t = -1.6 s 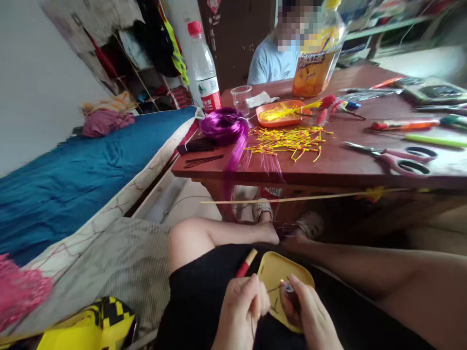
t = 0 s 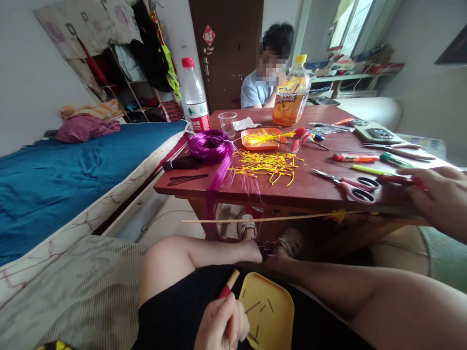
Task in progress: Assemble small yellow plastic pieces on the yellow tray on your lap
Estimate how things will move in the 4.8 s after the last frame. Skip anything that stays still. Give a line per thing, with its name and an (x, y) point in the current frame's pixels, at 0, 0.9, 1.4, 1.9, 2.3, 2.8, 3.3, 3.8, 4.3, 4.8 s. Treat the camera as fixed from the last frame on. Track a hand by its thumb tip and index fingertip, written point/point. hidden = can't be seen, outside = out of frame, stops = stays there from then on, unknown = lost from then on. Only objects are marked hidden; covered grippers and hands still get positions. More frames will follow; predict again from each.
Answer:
red lighter: (401, 181) (397, 191) stops
thin brown wrapped wire: (247, 313) (225, 345) (225, 345) (244, 327) (270, 325) (286, 320) (284, 321) (284, 314) (282, 317) (281, 305)
small yellow stamen piece: hidden hidden hidden (279, 339) (297, 336) (290, 332) (282, 329) (290, 313) (292, 317) (283, 304)
left hand: (232, 293)/(228, 344) (229, 291)/(226, 343) (223, 287)/(222, 337) (242, 295)/(245, 318) (278, 339)/(270, 345) (288, 335)/(287, 347) (286, 334)/(285, 347) (290, 329)/(285, 345) (286, 331)/(285, 337) (285, 325)/(280, 330)
right hand: (399, 182)/(399, 173) (301, 181)/(297, 183) (291, 203)/(305, 212) (271, 336)/(268, 349) (302, 336)/(291, 333) (317, 347)/(293, 339) (300, 340)/(295, 347) (296, 338)/(291, 336) (284, 321)/(281, 333) (294, 321)/(290, 304)

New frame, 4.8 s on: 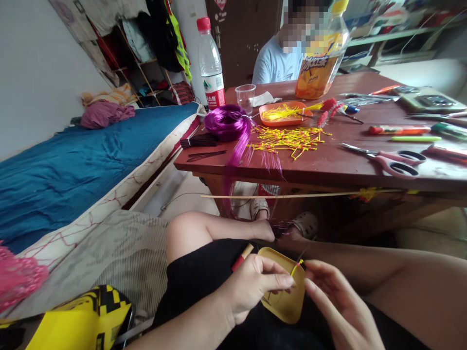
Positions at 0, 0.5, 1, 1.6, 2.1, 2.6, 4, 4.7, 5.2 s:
small yellow stamen piece: (297, 266) (296, 256) (290, 259) (293, 268) (297, 280) (285, 265) hidden hidden hidden
left hand: (300, 281)/(294, 287) (296, 277)/(294, 282) (289, 279)/(293, 276) (288, 291)/(296, 288) (289, 300)/(293, 298) (283, 275)/(286, 277) (288, 282)/(291, 284) (287, 278)/(290, 278) (292, 284)/(295, 285)
right hand: (307, 282)/(304, 268) (292, 301)/(283, 274) (286, 309)/(276, 279) (311, 316)/(279, 285) (332, 330)/(294, 316) (298, 275)/(285, 275) (301, 277)/(287, 277) (297, 276)/(284, 278) (295, 280)/(291, 288)

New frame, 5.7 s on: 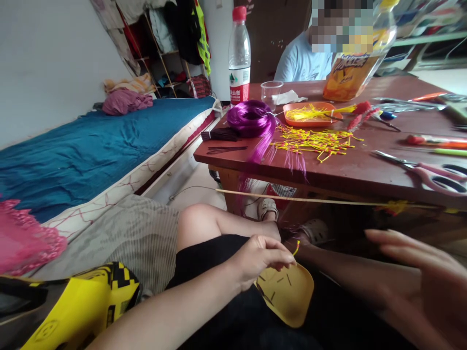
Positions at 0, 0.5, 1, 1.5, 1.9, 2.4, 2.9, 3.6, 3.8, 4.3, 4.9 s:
thin brown wrapped wire: (290, 259) (294, 258) (293, 263) (295, 262) hidden hidden hidden (302, 245) (299, 244) (305, 245) (302, 249)
small yellow stamen piece: (296, 249) (300, 249) (305, 253) (306, 255) (319, 293) (317, 296) (316, 283) hidden hidden hidden (312, 245)
left hand: (298, 260)/(294, 264) (292, 260)/(298, 268) (289, 267)/(289, 275) (294, 271)/(295, 275) (302, 307)/(309, 306) (299, 310)/(307, 310) (302, 303)/(312, 302) (302, 261)/(300, 264) (298, 262)/(302, 273) (305, 267)/(302, 277) (300, 255)/(297, 258)
right hand: (368, 277)/(360, 242) (312, 293)/(312, 250) (312, 291)/(290, 257) (317, 293)/(298, 252) outside/(314, 335) outside/(305, 329) outside/(312, 326) (299, 250)/(303, 259) (295, 244)/(299, 255) (290, 237)/(297, 247) (321, 272)/(298, 264)

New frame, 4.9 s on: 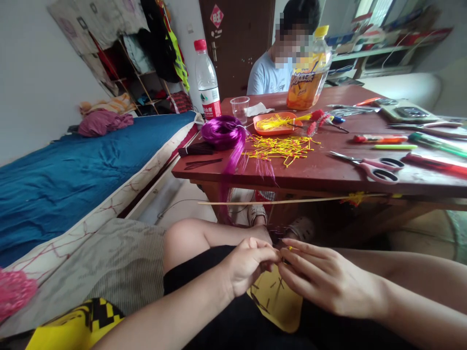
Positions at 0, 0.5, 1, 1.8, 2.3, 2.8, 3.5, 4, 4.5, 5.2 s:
thin brown wrapped wire: (281, 255) (282, 248) (284, 241) (280, 253) (284, 256) (284, 260) (286, 265) (287, 247) (285, 259) (287, 265)
small yellow stamen piece: (289, 249) hidden hidden hidden hidden hidden (298, 257) hidden hidden (298, 260)
left hand: (280, 260)/(278, 264) (284, 260)/(288, 271) (285, 265)/(289, 272) (286, 259)/(284, 268) (285, 261)/(286, 272) (289, 267)/(290, 277) (290, 266)/(283, 269) (286, 272)/(293, 282) (292, 271)/(294, 279) (289, 270)/(283, 271)
right hand: (296, 275)/(279, 270) (280, 249)/(281, 261) (274, 239)/(281, 249) (287, 247)/(283, 260) (286, 250)/(278, 253) (284, 248)/(283, 264) (318, 289)/(283, 280) (278, 241)/(288, 261) (292, 252)/(287, 268) (313, 298)/(284, 290)

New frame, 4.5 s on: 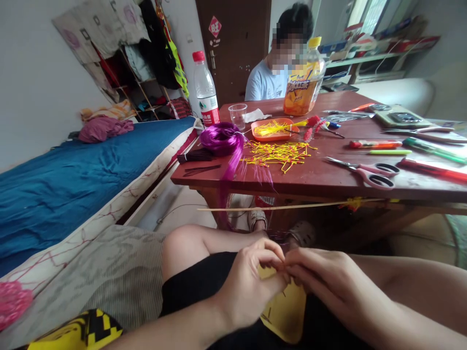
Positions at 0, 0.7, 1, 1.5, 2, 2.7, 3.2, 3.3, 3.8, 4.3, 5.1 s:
thin brown wrapped wire: (285, 267) (286, 274) (286, 272) (285, 278) (284, 274) (282, 272) (285, 280) (288, 283) (285, 283) (286, 284) (288, 289)
small yellow stamen piece: hidden (298, 268) hidden hidden hidden hidden (287, 289) (289, 293) (287, 297) (287, 296) hidden
left hand: (292, 280)/(293, 289) (289, 279)/(283, 280) (286, 284)/(294, 302) (291, 288)/(289, 293) (292, 289)/(294, 301) (279, 277)/(283, 289) (278, 285)/(287, 292) (273, 292)/(286, 287) (282, 294)/(287, 304) (281, 295)/(285, 308) (290, 287)/(288, 291)
right hand: (290, 260)/(286, 277) (313, 309)/(284, 300) (279, 261)/(286, 279) (304, 297)/(280, 301) (284, 266)/(288, 285) (289, 271)/(285, 282) (287, 290)/(288, 303) (287, 299)/(293, 310) (284, 305)/(295, 313) (282, 299)/(294, 314) (301, 294)/(291, 308)

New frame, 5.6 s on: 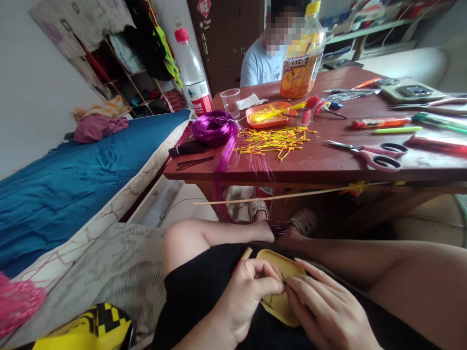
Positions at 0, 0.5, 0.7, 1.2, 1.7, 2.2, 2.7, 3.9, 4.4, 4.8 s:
small yellow stamen piece: hidden hidden hidden hidden hidden (286, 284) hidden (279, 286) (276, 286) (275, 285)
left hand: (285, 290)/(278, 289) (286, 298)/(283, 293) (284, 297)/(282, 292) (288, 297)/(285, 285) (284, 276)/(278, 275) (283, 285)/(284, 298) (283, 278)/(285, 298) (272, 297)/(279, 301) (287, 301)/(279, 324) (284, 300)/(281, 325)
right hand: (298, 286)/(285, 293) (299, 291)/(287, 297) (299, 296)/(287, 297) (298, 301)/(285, 301) (298, 289)/(289, 298) (287, 289)/(287, 301) (288, 287)/(287, 300) (280, 284)/(278, 287) (278, 291)/(275, 295) (280, 289)/(278, 296)

